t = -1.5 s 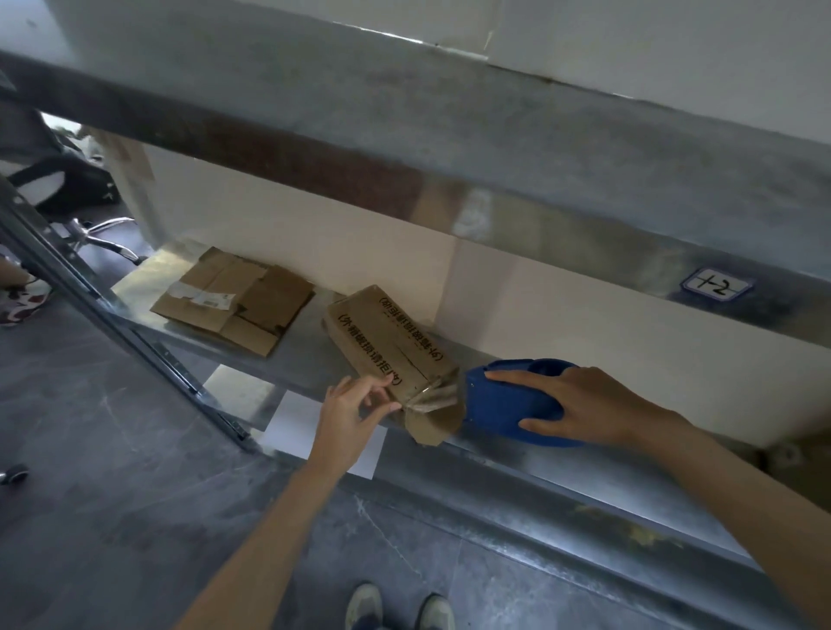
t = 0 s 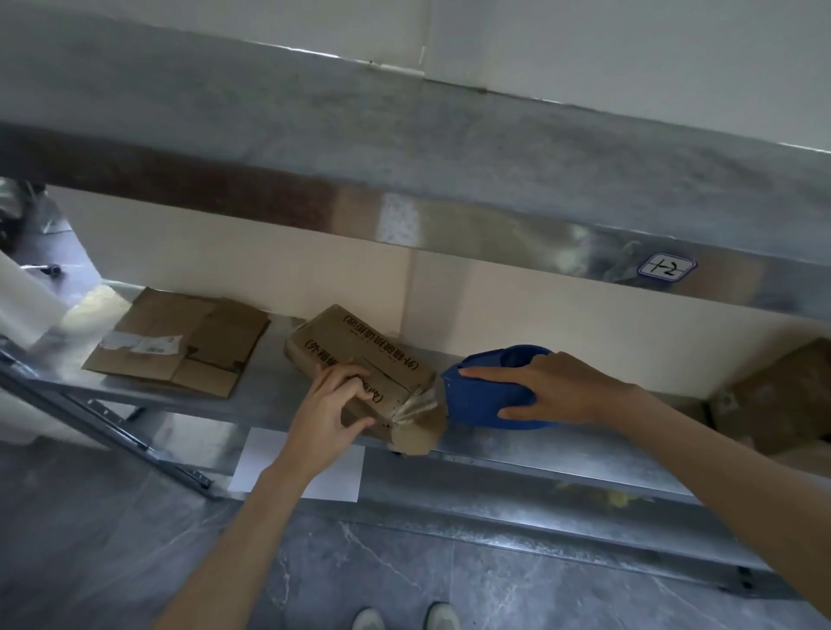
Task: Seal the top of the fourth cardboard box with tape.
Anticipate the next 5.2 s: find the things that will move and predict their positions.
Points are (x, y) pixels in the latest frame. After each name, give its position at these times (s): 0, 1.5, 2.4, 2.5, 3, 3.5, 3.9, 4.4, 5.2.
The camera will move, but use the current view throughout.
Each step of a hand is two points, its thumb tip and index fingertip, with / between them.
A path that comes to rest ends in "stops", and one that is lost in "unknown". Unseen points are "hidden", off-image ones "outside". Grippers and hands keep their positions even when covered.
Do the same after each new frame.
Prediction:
long cardboard box with black print: (366, 372) (344, 391) (341, 392) (341, 392) (344, 393) (351, 386) stops
blue tape dispenser: (500, 387) (490, 389) (446, 398) (447, 397) (452, 387) (467, 377) (468, 377) (479, 367) (479, 367)
left hand: (377, 423)/(363, 405) (348, 445)/(349, 414) (349, 446)/(347, 417) (350, 446)/(349, 417) (351, 445)/(348, 415) (359, 435)/(358, 411) (373, 441)/(359, 408) (368, 429)/(356, 406) (364, 443)/(357, 407)
right hand: (495, 401)/(462, 359) (481, 400)/(444, 370) (423, 408)/(399, 362) (425, 410)/(399, 365) (438, 392)/(429, 346) (453, 385)/(451, 338) (453, 390)/(457, 349) (393, 427)/(378, 379) (409, 424)/(369, 380)

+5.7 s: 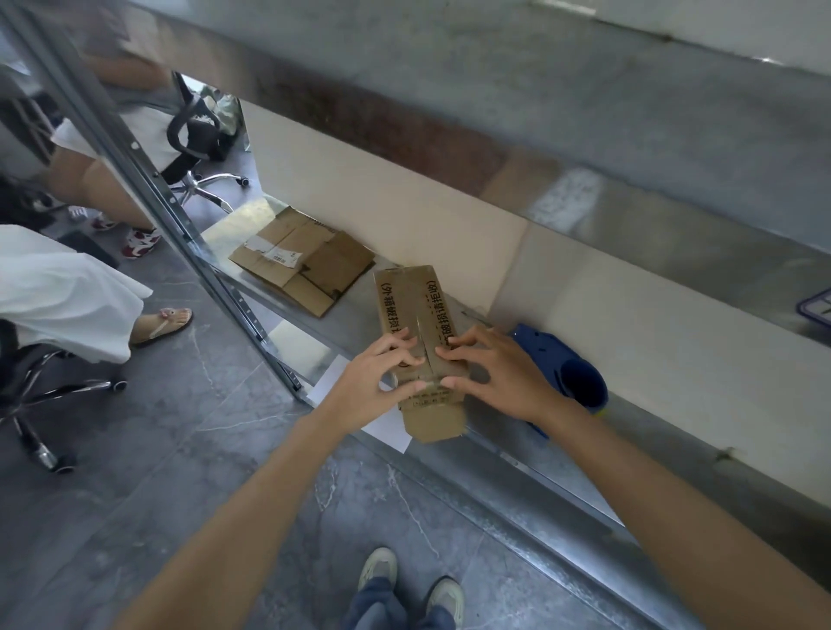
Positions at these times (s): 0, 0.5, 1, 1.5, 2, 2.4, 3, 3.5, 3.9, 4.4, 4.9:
left hand: (423, 382)/(422, 363) (411, 369)/(417, 352) (395, 380)/(414, 352) (398, 371)/(416, 354) (420, 376)/(418, 355) (415, 368)/(416, 359) (425, 374)/(416, 360) (411, 367)/(414, 360) (416, 372)/(415, 361) (424, 379)/(417, 363) (429, 383)/(415, 365)
right hand: (445, 379)/(437, 346) (446, 361)/(439, 346) (454, 377)/(441, 343) (456, 363)/(441, 348) (451, 366)/(442, 352) (444, 361)/(442, 352) (439, 369)/(442, 353) (453, 364)/(442, 358) (451, 363)/(446, 363) (440, 374)/(442, 351) (431, 389)/(442, 357)

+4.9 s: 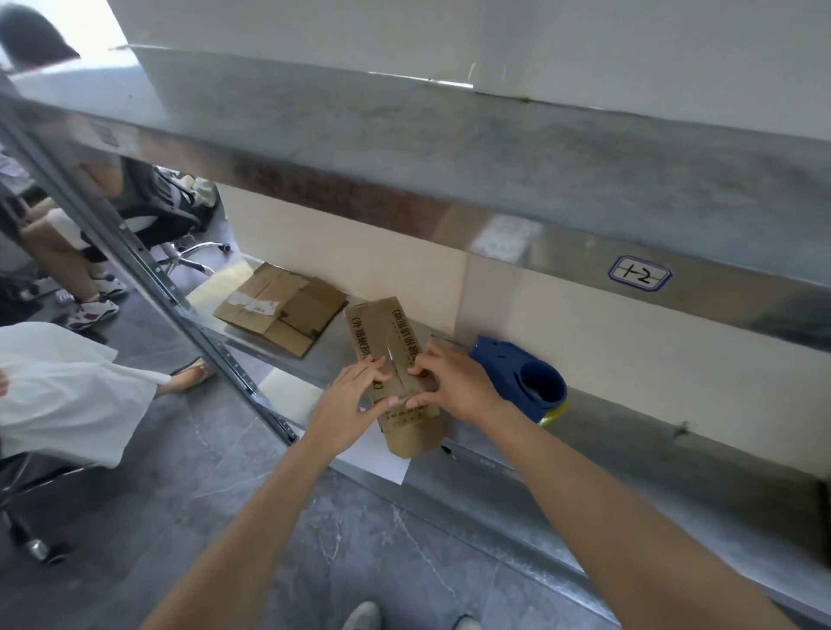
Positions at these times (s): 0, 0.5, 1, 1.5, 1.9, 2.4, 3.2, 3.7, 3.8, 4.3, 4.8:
long cardboard box with black print: (393, 370) (376, 363) (365, 360) (370, 349) (370, 356) (366, 349) (363, 334) (380, 347) (388, 352) (423, 356) (520, 378)
left hand: (401, 398)/(389, 386) (349, 355)/(365, 329) (350, 357)/(361, 309) (360, 352)/(359, 312) (358, 362)/(353, 320) (345, 352)/(334, 324) (338, 327)/(330, 289) (352, 342)/(357, 292) (357, 349)/(365, 295) (394, 356)/(403, 297) (483, 350)/(491, 299)
right hand: (404, 404)/(412, 375) (416, 400)/(415, 374) (402, 403)/(421, 364) (414, 414)/(443, 372) (414, 413)/(450, 369) (414, 407)/(460, 358) (429, 382)/(488, 343) (473, 356)/(508, 380) (488, 353)/(512, 386) (526, 361)/(542, 383) (621, 414)/(684, 405)

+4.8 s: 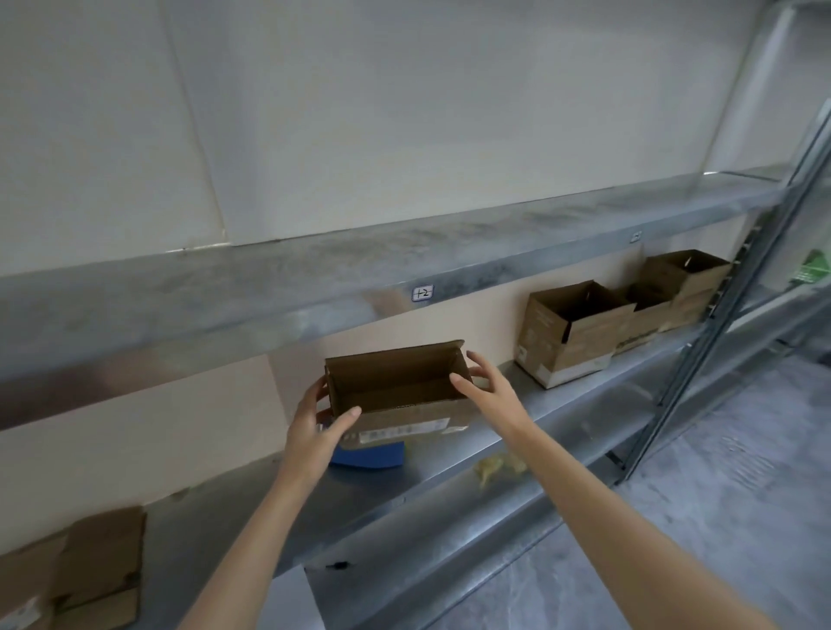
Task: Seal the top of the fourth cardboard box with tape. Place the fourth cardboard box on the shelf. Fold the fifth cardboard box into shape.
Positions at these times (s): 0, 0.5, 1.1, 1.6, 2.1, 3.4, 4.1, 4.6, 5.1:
long cardboard box with black print: (400, 394) (480, 363) (502, 371) (503, 365) (517, 357) (466, 374) stops
small cardboard box with torn white label: (71, 574) (71, 574) (71, 574) (71, 574) (71, 574) (71, 574) (103, 587) (193, 506) (228, 486)
left hand: (358, 405)/(333, 373) (450, 371)/(415, 351) (479, 381)/(445, 369) (472, 375)/(439, 365) (490, 363)/(457, 353) outside outside (117, 569)/(60, 537) (153, 523)/(101, 491)
right hand: (451, 373)/(464, 352) (519, 341)/(521, 327) (529, 358)/(527, 344) (523, 338)/(518, 325) (517, 329)/(507, 312) (104, 580)/(114, 516) (54, 587)/(130, 513) (170, 536)/(200, 463) (205, 470)/(246, 423)

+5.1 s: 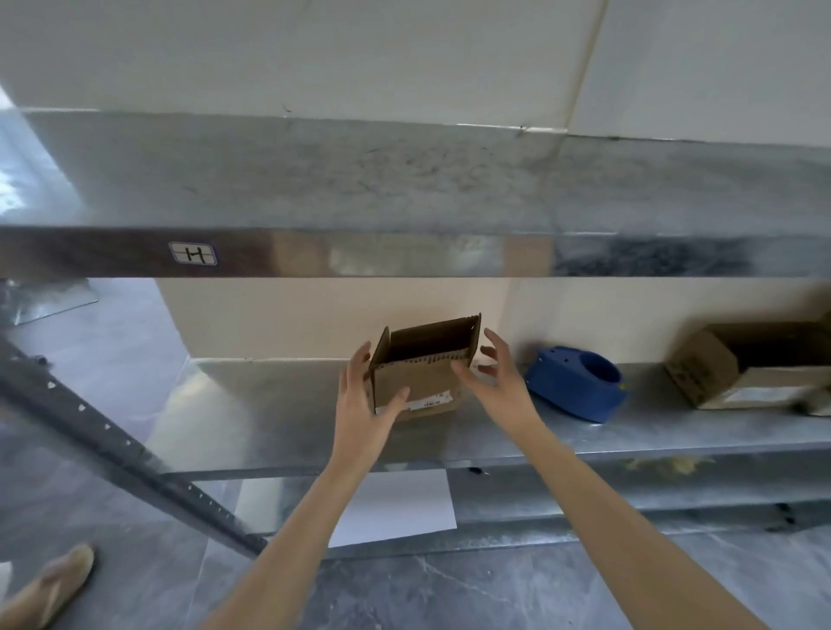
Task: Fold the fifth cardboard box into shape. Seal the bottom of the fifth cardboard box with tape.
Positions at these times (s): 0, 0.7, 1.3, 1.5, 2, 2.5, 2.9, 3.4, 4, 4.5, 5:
blue tape dispenser: (575, 383) (575, 383) (575, 383) (575, 383) (575, 383) (572, 380) (565, 384) (562, 381) (513, 357) (487, 359) (490, 369)
small cardboard box with torn white label: (422, 370) (421, 368) (420, 370) (421, 369) (445, 389) (448, 390) (450, 389) (459, 388) (463, 394) (460, 402) (471, 395)
left hand: (409, 387)/(372, 343) (417, 352)/(381, 326) (403, 365)/(382, 330) (393, 365)/(372, 327) (417, 381)/(418, 369) (415, 384)/(415, 372) (413, 383)/(415, 369) (417, 383)/(420, 366) (427, 384)/(423, 361) (433, 380)/(427, 353) (424, 348)/(442, 326)
right hand: (453, 359)/(485, 328) (455, 360)/(457, 326) (452, 359)/(451, 337) (451, 360)/(463, 314) (477, 371)/(471, 361) (539, 375)/(539, 347) (565, 403)/(559, 348) (566, 399)/(550, 343) (515, 356)/(504, 307) (486, 363)/(476, 319) (490, 378)/(471, 340)

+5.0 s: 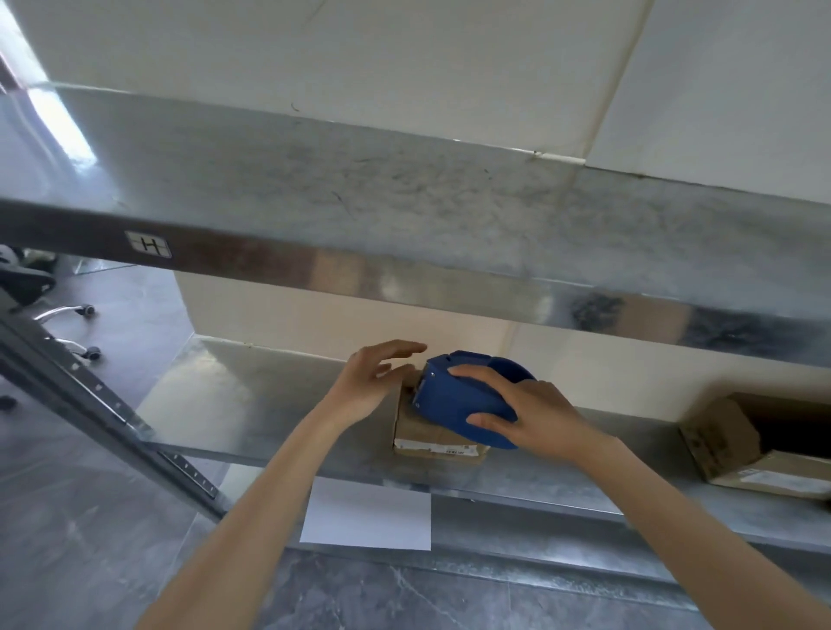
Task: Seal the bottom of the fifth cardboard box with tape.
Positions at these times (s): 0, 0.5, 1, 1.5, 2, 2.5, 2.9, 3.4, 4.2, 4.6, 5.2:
blue tape dispenser: (473, 399) (484, 397) (536, 400) (562, 413) (557, 409) (557, 410) (550, 407) (551, 400) (550, 403) (551, 402) (560, 406)
small cardboard box with torn white label: (434, 426) (434, 426) (434, 426) (448, 418) (445, 415) (444, 417) (444, 417) (443, 417) (443, 417) (449, 414) (455, 416)
left hand: (407, 366)/(427, 346) (402, 370)/(429, 365) (365, 370)/(368, 365) (396, 395)/(385, 372) (399, 394)/(384, 377) (408, 400)/(383, 381) (404, 402)/(383, 384) (396, 382)/(384, 389) (392, 408)/(386, 394) (417, 387)/(414, 360) (461, 435)/(444, 374)
right hand: (465, 410)/(451, 367) (475, 409)/(459, 363) (523, 399)/(504, 350) (544, 403)/(527, 363) (541, 399)/(520, 373) (539, 398)/(520, 372) (526, 391)/(509, 371) (519, 383)/(504, 368) (523, 389)/(508, 370) (523, 385)/(508, 368) (538, 401)/(519, 372)

